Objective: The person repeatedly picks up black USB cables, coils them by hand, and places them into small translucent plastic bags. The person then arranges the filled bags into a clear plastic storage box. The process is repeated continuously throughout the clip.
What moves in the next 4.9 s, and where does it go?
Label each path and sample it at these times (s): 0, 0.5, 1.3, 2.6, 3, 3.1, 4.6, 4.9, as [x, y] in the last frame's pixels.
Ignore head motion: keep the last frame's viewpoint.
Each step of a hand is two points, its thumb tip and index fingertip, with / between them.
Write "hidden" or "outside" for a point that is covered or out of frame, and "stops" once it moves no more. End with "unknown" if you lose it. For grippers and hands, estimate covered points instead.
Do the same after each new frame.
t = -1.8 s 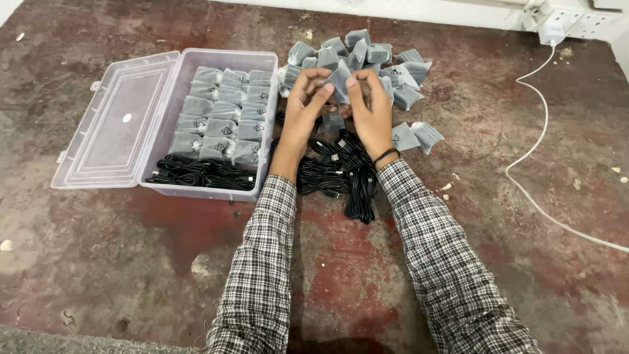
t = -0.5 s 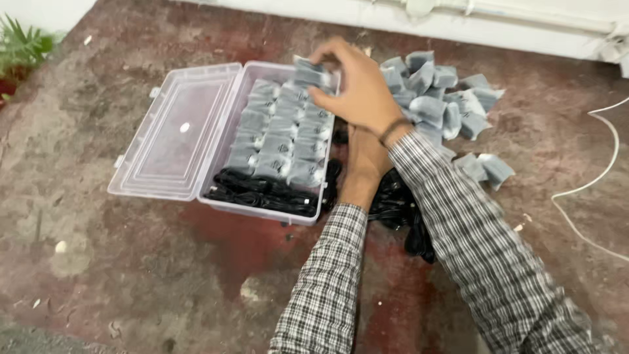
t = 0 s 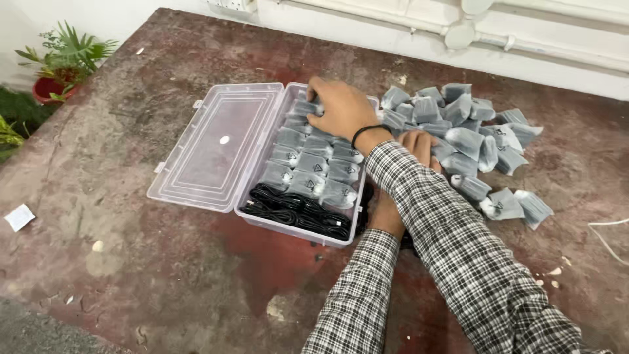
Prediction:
small translucent filled bag: [533, 207] [533, 207] [533, 207] [528, 215] [533, 206] [535, 214] [443, 150] [448, 147]
left hand: [434, 159]/[430, 144] [439, 162]/[434, 148] [444, 169]/[440, 152] [440, 173]/[443, 157] [439, 173]/[442, 157] [438, 174]/[442, 158] [441, 154]/[432, 134] [443, 152]/[440, 132]
right hand: [309, 115]/[315, 96] [307, 116]/[311, 101] [470, 129]/[471, 123] [530, 231]/[516, 198] [525, 226]/[519, 201] [524, 225]/[518, 200] [468, 157]/[470, 148] [457, 163]/[468, 151]

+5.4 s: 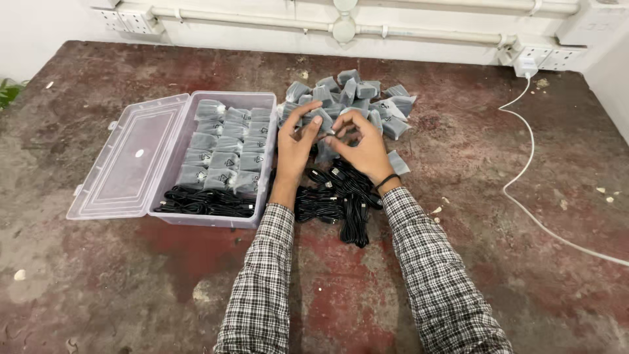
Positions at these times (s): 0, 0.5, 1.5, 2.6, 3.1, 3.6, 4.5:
small translucent filled bag: [320, 121] [326, 98] [193, 117] [201, 121] [206, 126] stops
left hand: [318, 120]/[319, 107] [308, 102]/[311, 85] [335, 106]/[331, 96] [337, 108]/[333, 97] [343, 108]/[340, 96] [346, 124]/[344, 104] [352, 163]/[349, 158]
right hand: [327, 141]/[336, 128] [330, 112]/[341, 95] [190, 118]/[196, 102] [197, 127]/[199, 83] [203, 131]/[197, 73] [343, 97]/[346, 86] [375, 123]/[374, 117]

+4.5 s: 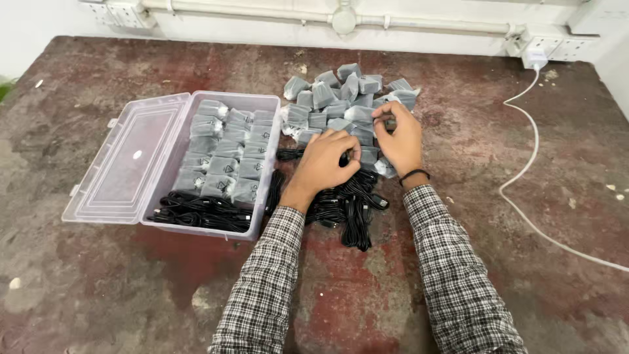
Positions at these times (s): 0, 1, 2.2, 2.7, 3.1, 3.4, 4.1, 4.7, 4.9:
coiled black USB cable: [346, 159] [336, 147] [331, 115] [332, 114] [336, 117] [338, 121] [327, 114] [332, 118] [333, 119]
left hand: [355, 163]/[352, 157] [352, 155]/[355, 141] [323, 120]/[324, 111] [327, 119]/[328, 107] [334, 124]/[333, 108] [336, 128]/[331, 111] [331, 123]/[321, 98] [327, 119]/[328, 109] [326, 118]/[328, 111]
right hand: [379, 121]/[379, 115] [376, 122]/[376, 115] [336, 128]/[340, 108] [339, 123]/[342, 114] [344, 120]/[345, 117] [347, 119]/[345, 120] [334, 126]/[333, 112] [336, 126]/[338, 113] [335, 128]/[338, 114]

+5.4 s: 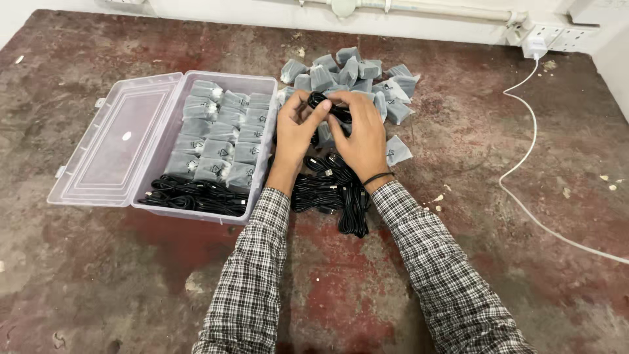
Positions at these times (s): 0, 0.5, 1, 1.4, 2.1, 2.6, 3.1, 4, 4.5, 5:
coiled black USB cable: [330, 107] [331, 109] [344, 100] [319, 102] [191, 161] [207, 176] [199, 175] hidden hidden hidden
left hand: [328, 105]/[322, 104] [326, 104]/[321, 102] [307, 105]/[305, 91] [330, 122]/[323, 105] [323, 118]/[320, 103] [323, 118]/[319, 105] [321, 117]/[318, 104] [322, 115]/[318, 102] [327, 116]/[324, 103] [328, 121]/[326, 107]
right hand: [329, 119]/[334, 96] [330, 116]/[335, 103] [343, 104]/[341, 96] [317, 105]/[313, 100] [188, 176]/[177, 143] [208, 184]/[197, 158] [193, 178]/[186, 155] [133, 189]/[143, 146] [135, 220]/[133, 159] [169, 186]/[161, 136]

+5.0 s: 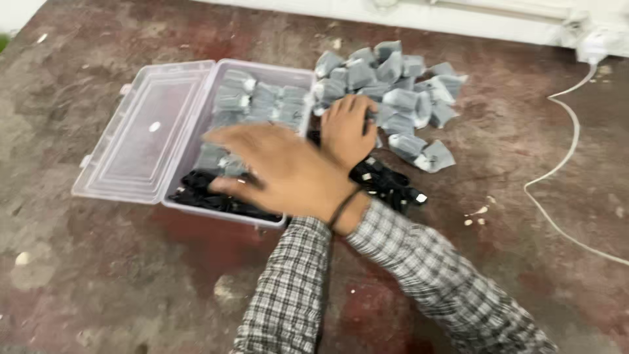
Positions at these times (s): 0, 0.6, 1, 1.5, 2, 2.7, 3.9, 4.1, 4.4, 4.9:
small translucent filled bag: [433, 156] [433, 156] [422, 162] [415, 159] [369, 130] [388, 117] [383, 112] [392, 121] [391, 121] [384, 116]
left hand: [372, 124]/[372, 109] [414, 132]/[416, 119] [420, 172]/[429, 156] [416, 145]/[416, 136] [380, 110]/[380, 105] [400, 133]/[392, 108] [393, 124]/[386, 103] [402, 137]/[397, 110] [388, 135]/[399, 121] [393, 127]/[392, 105]
right hand: [219, 191]/[211, 136] [469, 105]/[455, 108] [439, 115]/[432, 121] [435, 114]/[431, 119] [427, 112]/[421, 115] [411, 117]/[426, 85] [417, 120]/[412, 124] [428, 124]/[424, 143] [418, 128]/[417, 137] [402, 125]/[408, 130]

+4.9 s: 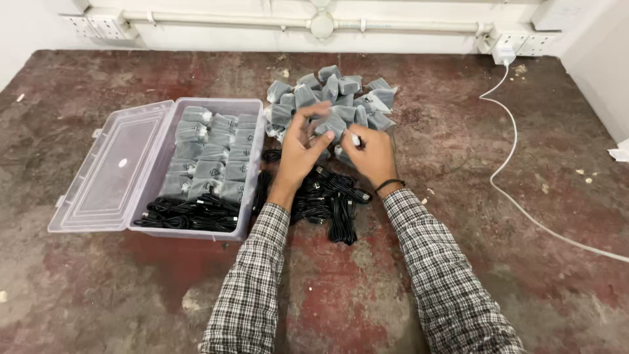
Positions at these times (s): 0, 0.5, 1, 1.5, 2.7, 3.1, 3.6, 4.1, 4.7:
small translucent filled bag: [333, 127] [331, 126] [320, 125] [319, 126] [319, 126] [321, 127] [316, 133] stops
left hand: [333, 135]/[327, 116] [332, 134]/[318, 113] [320, 122]/[308, 112] [317, 120]/[308, 118] [316, 121]/[310, 122] [318, 121]/[315, 120] [316, 120]/[322, 123] [321, 127]/[322, 123] [320, 125]/[326, 114]
right hand: [344, 133]/[351, 136] [344, 129]/[352, 120] [339, 135]/[337, 129] [338, 136]/[338, 124] [334, 134]/[339, 121] [334, 137]/[352, 114] [331, 135]/[339, 118] [336, 132]/[337, 124] [332, 135]/[337, 117]

